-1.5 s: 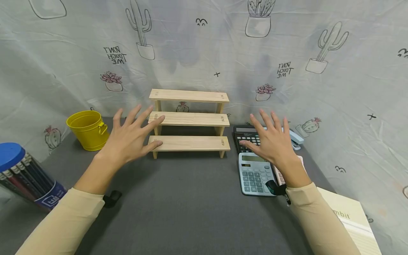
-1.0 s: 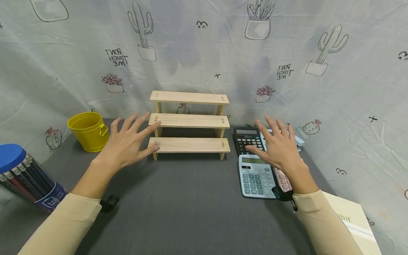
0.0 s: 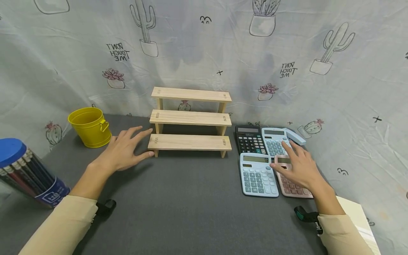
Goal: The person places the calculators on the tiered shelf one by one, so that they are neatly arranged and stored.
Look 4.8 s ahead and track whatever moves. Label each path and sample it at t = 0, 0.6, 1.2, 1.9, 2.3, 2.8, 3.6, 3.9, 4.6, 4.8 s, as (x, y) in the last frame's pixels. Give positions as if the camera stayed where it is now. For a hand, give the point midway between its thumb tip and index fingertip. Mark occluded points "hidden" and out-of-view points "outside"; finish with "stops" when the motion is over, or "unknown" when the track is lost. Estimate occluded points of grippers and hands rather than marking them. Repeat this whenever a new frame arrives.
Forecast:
pink calculator: (293, 176) (293, 176) (291, 175) (292, 175) (293, 170) (289, 160) (267, 141) (257, 133) (229, 116) (222, 111)
right hand: (277, 154) (284, 166) (285, 171) (288, 168) (291, 164) (287, 155) (264, 137) (255, 129) (226, 111) (218, 107)

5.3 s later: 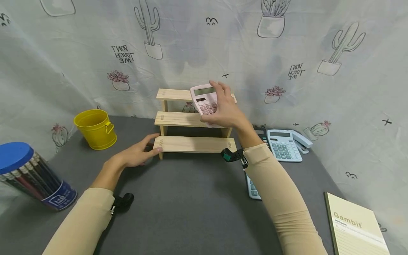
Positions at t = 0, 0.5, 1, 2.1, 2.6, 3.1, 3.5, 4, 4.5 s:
pink calculator: (208, 104) (187, 98) (181, 96) (182, 91) stops
right hand: (203, 99) (182, 93) (174, 92) (171, 92) (174, 90) (181, 95) (190, 106) (211, 123) (229, 139)

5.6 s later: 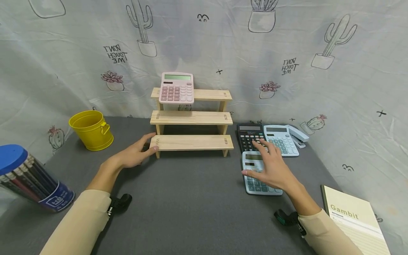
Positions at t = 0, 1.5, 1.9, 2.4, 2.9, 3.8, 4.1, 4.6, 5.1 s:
light blue calculator: (261, 173) (262, 172) (263, 169) (264, 158) (259, 146) (243, 124) (236, 118) (228, 107) (220, 100)
right hand: (248, 157) (252, 167) (256, 164) (258, 154) (253, 140) (238, 119) (230, 111) (223, 101) (214, 94)

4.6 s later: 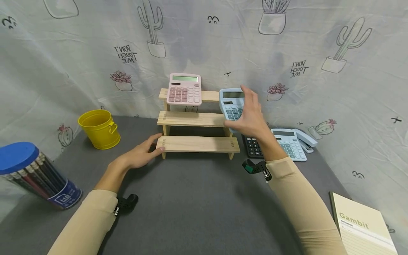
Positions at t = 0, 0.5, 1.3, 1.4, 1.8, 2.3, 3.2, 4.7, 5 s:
light blue calculator: (237, 110) (228, 102) (220, 96) (220, 96) (219, 95) (218, 92) stops
right hand: (231, 103) (222, 96) (210, 93) (210, 94) (209, 90) (212, 88) (214, 86) (245, 108) (254, 113)

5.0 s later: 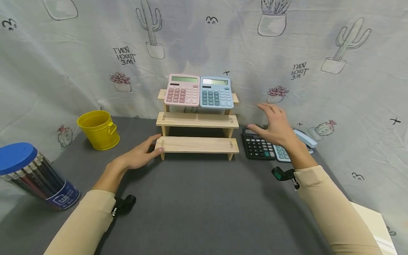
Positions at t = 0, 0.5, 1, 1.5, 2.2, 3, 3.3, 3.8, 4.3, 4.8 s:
light blue calculator: (288, 147) (288, 147) (288, 147) (287, 146) (288, 147) (288, 147) (288, 144) (282, 138) (270, 132) (257, 131)
right hand: (252, 115) (264, 126) (271, 134) (277, 141) (281, 146) (279, 145) (282, 143) (278, 136) (265, 132) (253, 133)

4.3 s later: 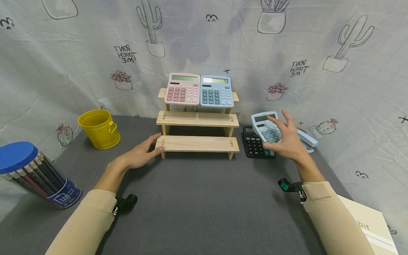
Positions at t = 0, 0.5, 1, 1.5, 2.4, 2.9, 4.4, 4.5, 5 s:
light blue calculator: (270, 130) (257, 130) (245, 130) (233, 131) (213, 130) (199, 127) (186, 118) (186, 117) (183, 114)
right hand: (265, 131) (253, 131) (240, 134) (228, 137) (208, 136) (194, 132) (180, 127) (181, 127) (176, 122)

